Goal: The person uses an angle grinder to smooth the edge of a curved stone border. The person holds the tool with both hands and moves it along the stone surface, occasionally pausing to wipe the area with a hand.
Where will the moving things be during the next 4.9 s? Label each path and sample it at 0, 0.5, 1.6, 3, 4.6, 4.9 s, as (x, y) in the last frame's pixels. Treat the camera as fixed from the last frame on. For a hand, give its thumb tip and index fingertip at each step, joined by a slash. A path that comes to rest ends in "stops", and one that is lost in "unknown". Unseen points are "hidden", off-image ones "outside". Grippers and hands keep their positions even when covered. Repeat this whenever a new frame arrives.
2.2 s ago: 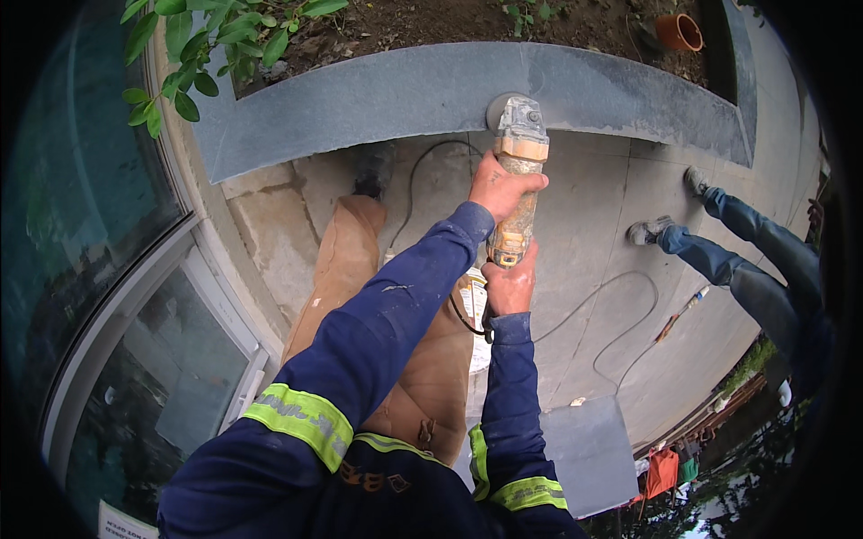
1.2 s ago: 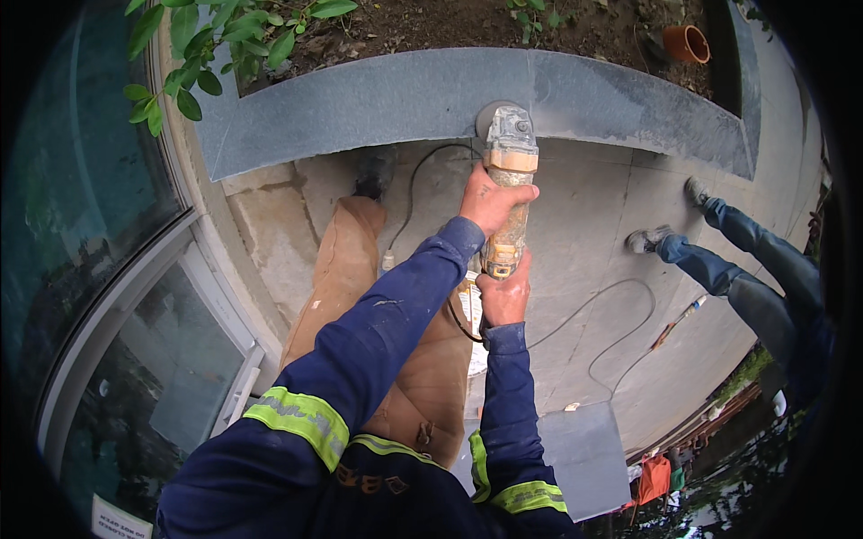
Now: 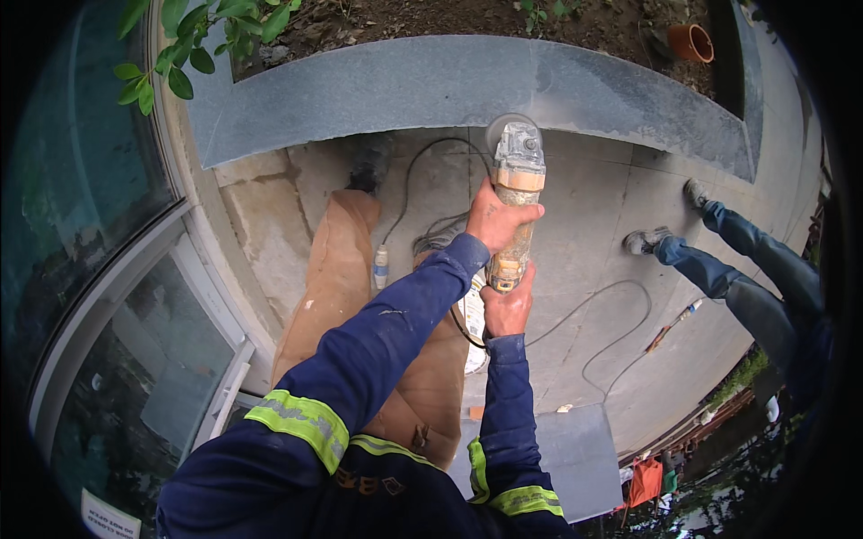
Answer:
dusty orange angle grinder: (516, 198) (510, 202) (495, 204) (532, 196) (565, 142) (567, 154)
left hand: (538, 207)/(515, 183) (534, 212)/(513, 187) (523, 213)/(506, 191) (556, 209)/(534, 185) (597, 148)/(572, 130) (598, 160)/(569, 136)
right hand: (487, 284)/(523, 254) (486, 288)/(521, 259) (481, 287)/(515, 259) (497, 285)/(533, 257) (547, 249)/(578, 214) (547, 260)/(580, 221)

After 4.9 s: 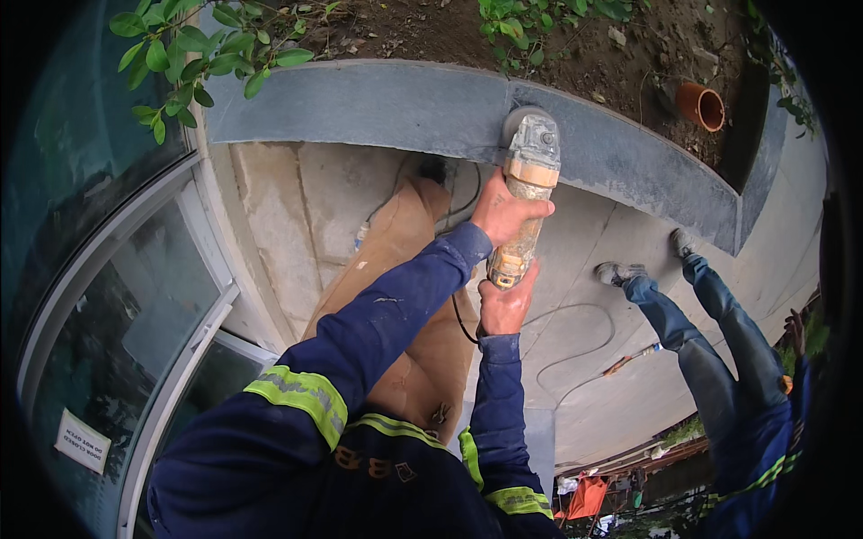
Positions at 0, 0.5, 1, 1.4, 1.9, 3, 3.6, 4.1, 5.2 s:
dusty orange angle grinder: (527, 191) (319, 266) (316, 270) (333, 271) (448, 233) (455, 224) (459, 224) (454, 223) (469, 224)
left hand: (551, 207)/(534, 176) (325, 268)/(323, 236) (309, 273)/(313, 240) (335, 277)/(333, 242) (466, 253)/(459, 221) (474, 237)/(465, 210) (474, 237)/(464, 209) (473, 237)/(462, 209) (487, 238)/(473, 209)
right hand: (486, 280)/(528, 252) (405, 170)/(424, 132) (493, 150)/(526, 129) (490, 153)/(527, 131) (418, 307)/(464, 273) (426, 297)/(463, 270) (428, 293)/(465, 267) (428, 291)/(462, 266) (434, 294)/(471, 268)

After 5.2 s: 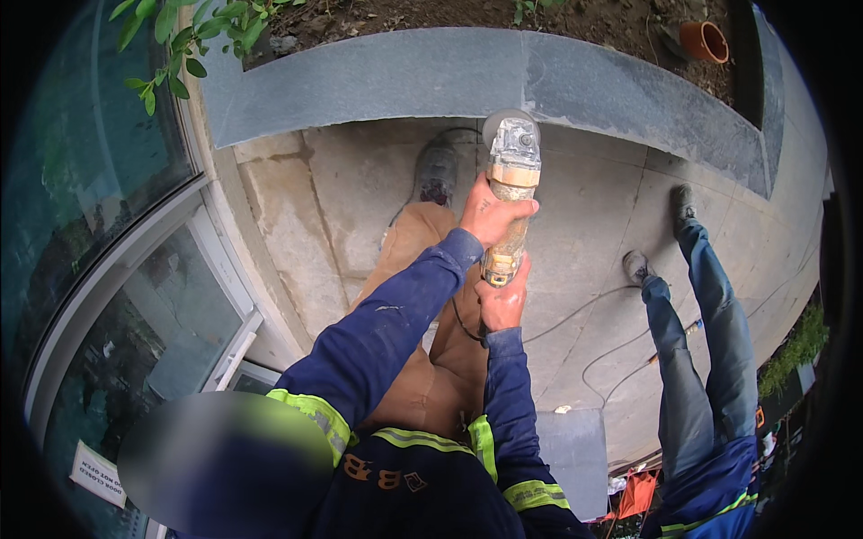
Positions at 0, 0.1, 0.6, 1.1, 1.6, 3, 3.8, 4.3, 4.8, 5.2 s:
dusty orange angle grinder: (511, 194) (509, 188) (493, 189) (490, 187) (485, 195) (512, 172) (537, 124) (536, 132) (557, 140) (543, 122)
left hand: (534, 203)/(513, 177) (533, 200)/(513, 175) (519, 198)/(500, 174) (514, 195)/(501, 171) (508, 202)/(495, 179) (540, 179)/(518, 155) (568, 129)/(540, 109) (565, 138)/(539, 117) (581, 145)/(555, 121) (573, 126)/(544, 107)
right hand: (482, 279)/(518, 245) (482, 277)/(517, 244) (476, 276)/(509, 241) (471, 277)/(507, 240) (470, 280)/(504, 245) (492, 262)/(528, 229) (523, 223)/(561, 187) (521, 232)/(558, 196) (538, 238)/(575, 201) (531, 223)/(568, 184)

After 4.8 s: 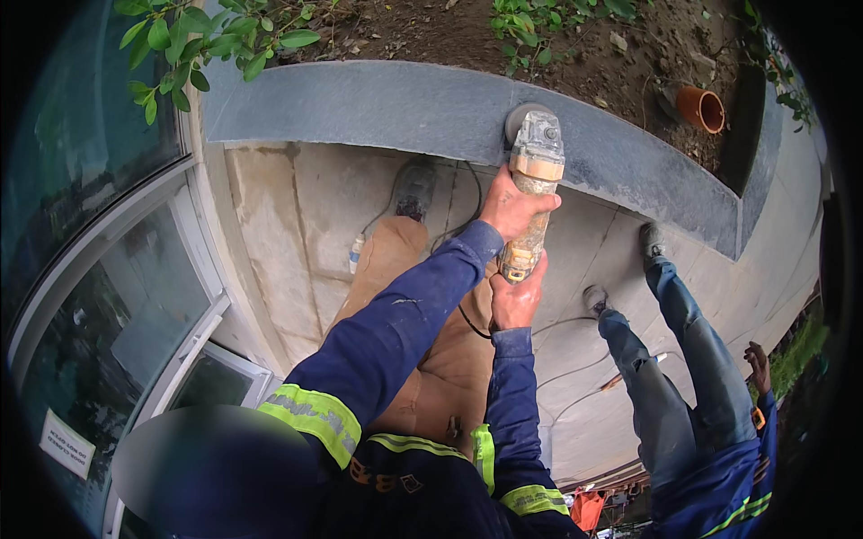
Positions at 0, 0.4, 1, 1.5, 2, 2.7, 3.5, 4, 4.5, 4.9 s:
dusty orange angle grinder: (533, 187) (523, 169) (527, 182) (530, 184) (527, 181) (520, 172) (520, 179) (517, 179) (513, 185) (526, 179)
left hand: (554, 197)/(535, 169) (550, 180)/(527, 155) (551, 190)/(528, 165) (550, 191)/(533, 164) (547, 187)/(532, 162) (547, 183)/(524, 158) (547, 188)/(526, 164) (543, 186)/(524, 163) (539, 192)/(520, 170) (549, 188)/(529, 163)

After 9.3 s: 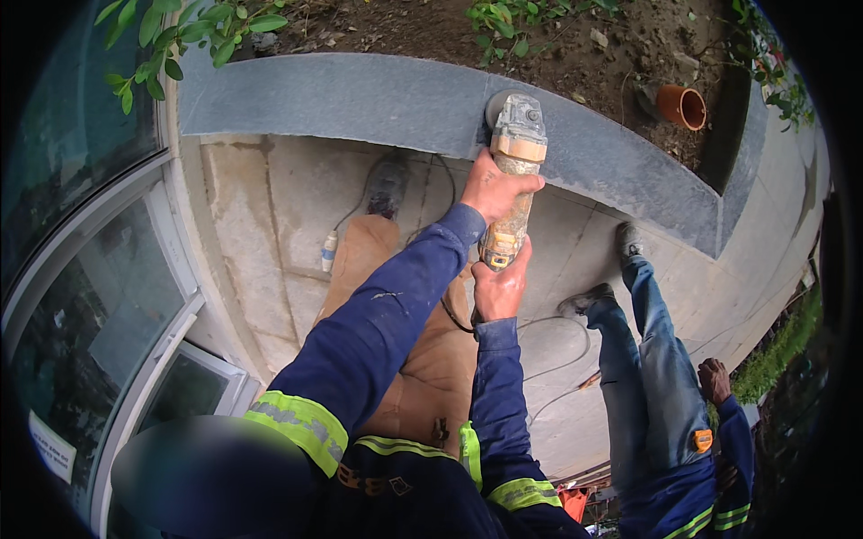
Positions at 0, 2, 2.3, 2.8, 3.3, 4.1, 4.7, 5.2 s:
dusty orange angle grinder: (514, 171) (466, 243) (337, 276) (323, 278) (315, 280) (322, 301) (309, 297) (315, 298)
left hand: (543, 181)/(520, 158) (492, 255)/(478, 223) (334, 263)/(329, 240) (323, 271)/(320, 242) (313, 276)/(311, 247) (323, 301)/(319, 267) (311, 298)/(307, 266) (324, 304)/(316, 269)
right hand: (482, 261)/(525, 231) (477, 323)/(513, 285) (410, 195)/(433, 155) (452, 161)/(489, 136) (410, 153)/(445, 127) (491, 128)/(530, 114) (557, 123)/(598, 124) (495, 119)/(533, 96)

